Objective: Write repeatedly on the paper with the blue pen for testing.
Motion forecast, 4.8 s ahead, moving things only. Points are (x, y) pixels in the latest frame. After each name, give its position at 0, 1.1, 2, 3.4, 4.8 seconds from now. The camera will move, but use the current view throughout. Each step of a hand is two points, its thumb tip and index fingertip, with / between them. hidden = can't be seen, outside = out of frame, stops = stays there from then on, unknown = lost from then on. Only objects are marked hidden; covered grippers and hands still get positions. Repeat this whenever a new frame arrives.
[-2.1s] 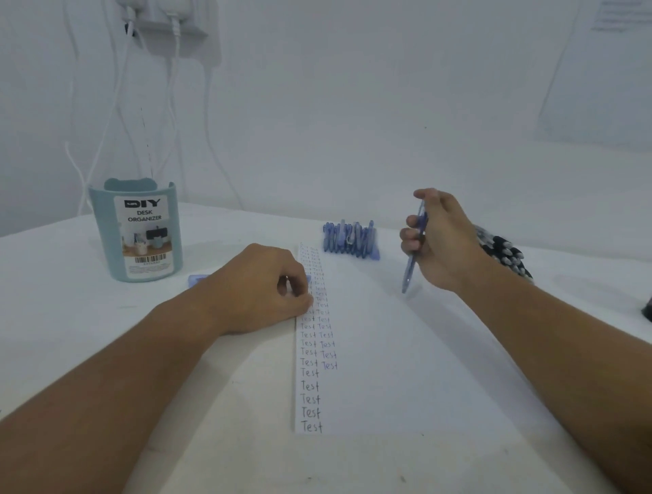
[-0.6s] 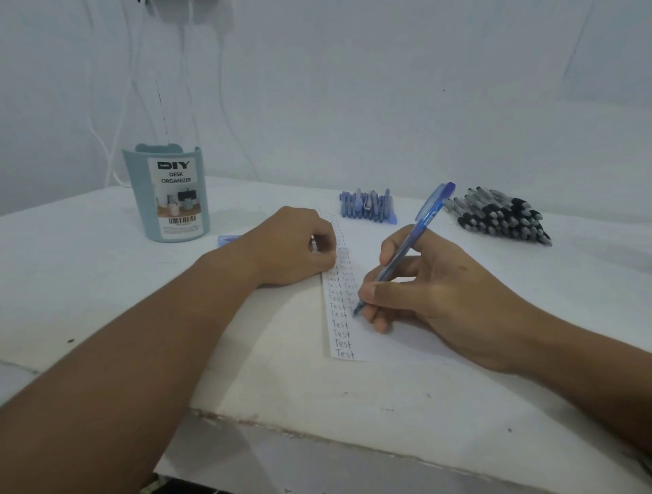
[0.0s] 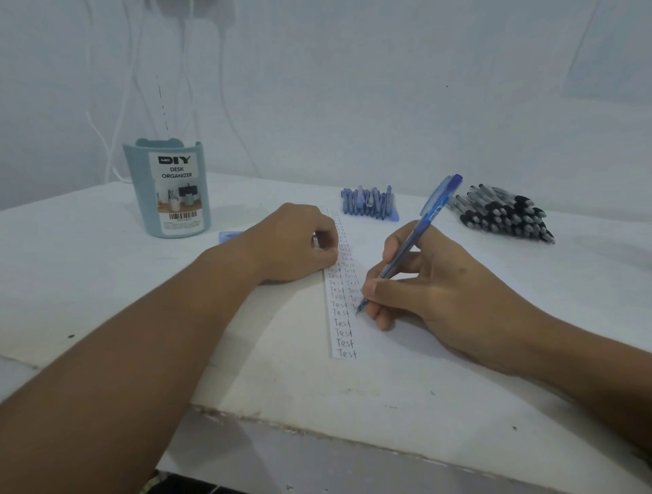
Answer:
blue retractable pen: (411, 241) (418, 239) (416, 210) (383, 204) hidden
light blue stick pen: (234, 235) (234, 235) (234, 235) (278, 234) (427, 176)
blue pen cap: hidden hidden hidden (326, 236) (311, 210)
left hand: (336, 248)/(336, 249) (335, 248)/(337, 249) (337, 250)/(337, 250) (292, 223)/(295, 226) (336, 208)/(335, 203)
right hand: (367, 287)/(386, 261) (376, 285)/(392, 258) (396, 189)/(388, 199) (396, 188)/(394, 186) (425, 164)/(432, 163)

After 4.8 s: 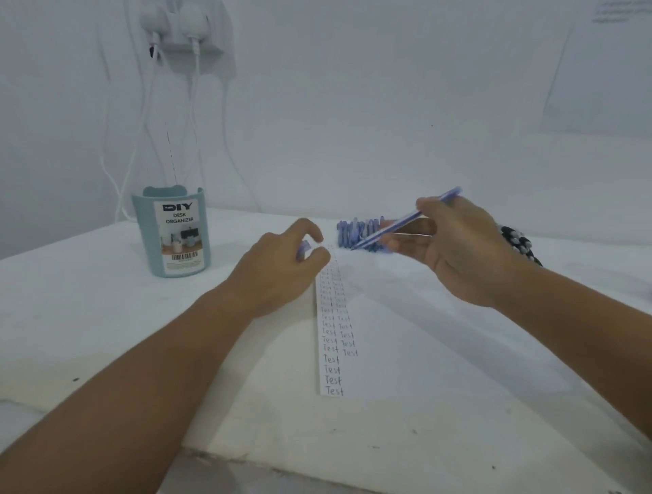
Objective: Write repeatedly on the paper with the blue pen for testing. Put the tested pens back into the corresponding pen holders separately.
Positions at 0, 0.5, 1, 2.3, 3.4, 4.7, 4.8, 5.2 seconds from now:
light blue stick pen: (406, 219) (390, 288) (388, 292) (396, 290) (419, 223) (395, 185) (387, 192) hidden
blue pen cap: (304, 249) (318, 274) (318, 275) (317, 274) (346, 264) (376, 213) (381, 216) hidden
left hand: (327, 246)/(327, 242) (327, 281)/(328, 283) (328, 282)/(329, 283) (329, 281)/(328, 283) (346, 271)/(343, 262) (296, 223)/(293, 212) (269, 209)/(267, 196) (232, 208)/(221, 171)
right hand: (408, 205)/(414, 203) (356, 326)/(373, 294) (357, 334)/(372, 303) (367, 337)/(380, 302) (398, 229)/(416, 215) (394, 177)/(393, 184) (386, 186)/(388, 197) (371, 216)/(368, 211)

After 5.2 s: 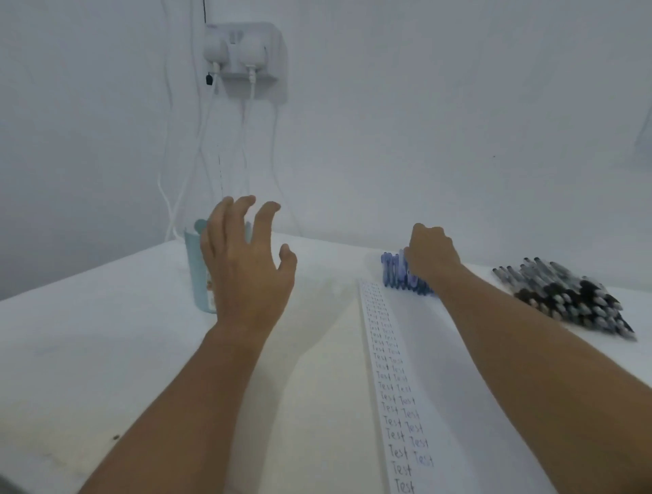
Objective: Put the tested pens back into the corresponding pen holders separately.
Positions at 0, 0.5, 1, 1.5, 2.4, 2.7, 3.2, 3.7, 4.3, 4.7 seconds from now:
teal desk organizer cup: (204, 268) (271, 248) (358, 256) (361, 258) (373, 260) (379, 261) stops
bunch of blue pens: (403, 274) (400, 274) (408, 274) (412, 274) (426, 231) (440, 138) (383, 185) (380, 191) (387, 216) (396, 215)
left hand: (280, 246)/(272, 209) (298, 256)/(264, 217) (384, 259)/(335, 210) (380, 267)/(342, 224) (385, 271)/(363, 241) (390, 271)/(371, 241) (391, 270)/(370, 240) (391, 269)/(372, 240) (390, 267)/(372, 238) (393, 272)/(364, 234)
right hand: (421, 252)/(418, 247) (392, 244)/(425, 254) (385, 264)/(416, 258) (393, 269)/(408, 259) (403, 232)/(421, 216) (415, 132)/(431, 120) (361, 193)/(376, 168) (356, 208)/(374, 160) (372, 179)/(372, 188) (432, 221)/(425, 223)

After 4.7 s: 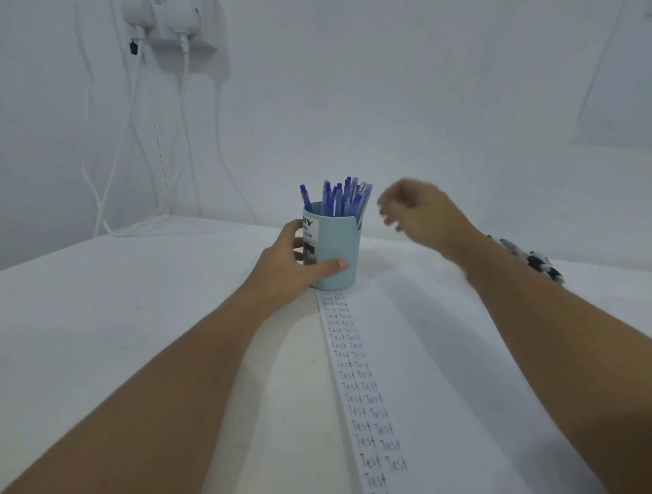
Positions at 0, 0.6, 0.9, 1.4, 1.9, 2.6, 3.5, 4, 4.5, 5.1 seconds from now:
black mesh pen holder: hidden outside outside outside outside (457, 269) (430, 258) (432, 260) (424, 250) (424, 250)
bunch of black pens: (532, 261) (532, 261) (532, 261) (532, 261) (532, 261) hidden (517, 269) (533, 275) (560, 279) (522, 278)
left hand: (343, 258)/(314, 218) (351, 251)/(328, 223) (341, 257)/(305, 224) (467, 297)/(460, 284) (429, 298)/(440, 295) (436, 293)/(398, 225) (443, 267)/(415, 231) (426, 258)/(422, 215) (531, 255)/(521, 244) (490, 244)/(458, 237)
right hand: (384, 201)/(377, 204) (412, 284)/(407, 274) (422, 272)/(420, 269) outside outside (491, 254)/(459, 239) (501, 265)/(498, 262) (474, 277)/(484, 280) (578, 237)/(587, 252) (512, 259)/(525, 262)

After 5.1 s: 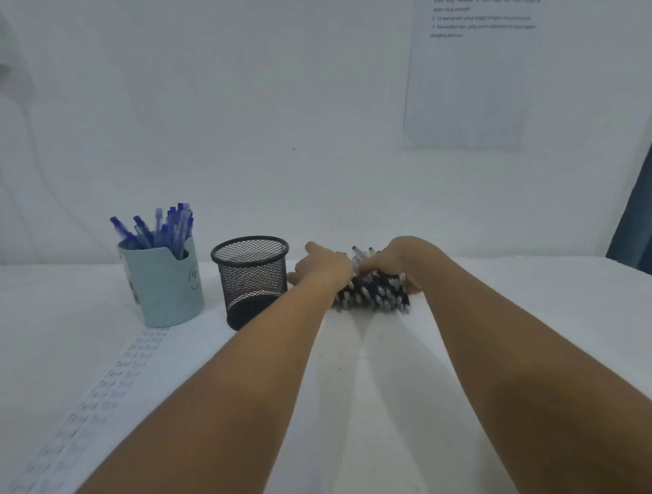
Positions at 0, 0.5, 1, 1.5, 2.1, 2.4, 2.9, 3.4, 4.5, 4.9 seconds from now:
bunch of black pens: (371, 285) (379, 290) (382, 290) (391, 287) (390, 286) (388, 282) (391, 277) (392, 208) (236, 180) (237, 181)
left hand: (335, 256)/(312, 252) (360, 266)/(318, 250) (363, 280)/(324, 249) (381, 293)/(333, 255) (358, 284)/(338, 246) (364, 281)/(345, 243) (366, 284)/(356, 236) (389, 204)/(349, 157) (243, 186)/(191, 131) (247, 190)/(194, 130)
right hand: (356, 268)/(377, 268) (376, 291)/(393, 265) (385, 292)/(409, 264) (415, 290)/(428, 271) (379, 281)/(422, 256) (402, 294)/(420, 266) (413, 292)/(422, 258) (393, 213)/(426, 172) (250, 173)/(287, 134) (246, 177)/(285, 134)

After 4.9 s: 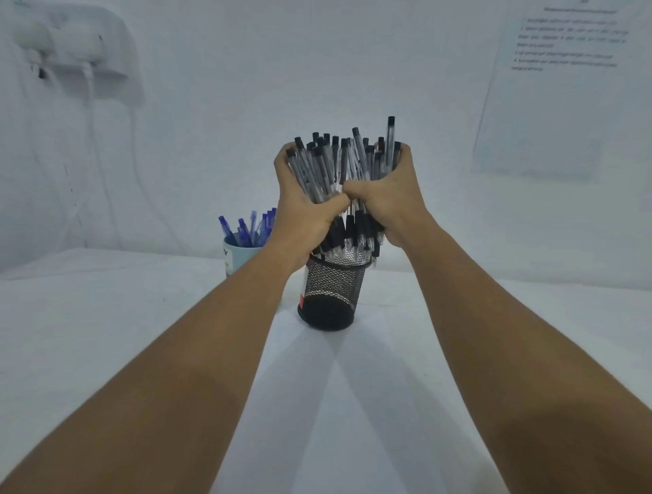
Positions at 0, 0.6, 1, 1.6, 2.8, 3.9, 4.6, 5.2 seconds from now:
bunch of black pens: (344, 194) (380, 179) (371, 158) (379, 200) (368, 210) (365, 230) (369, 238) (369, 250)
left hand: (345, 201)/(304, 145) (370, 177)/(320, 132) (352, 154)/(302, 109) (372, 202)/(335, 144) (377, 209)/(336, 156) (361, 177)/(348, 166) (382, 174)/(361, 154) (351, 178)/(367, 207)
right hand: (342, 189)/(376, 152) (384, 184)/(416, 138) (387, 159)/(426, 127) (381, 202)/(413, 173) (357, 186)/(395, 150) (362, 150)/(368, 165) (389, 177)/(387, 184) (389, 173)/(384, 187)

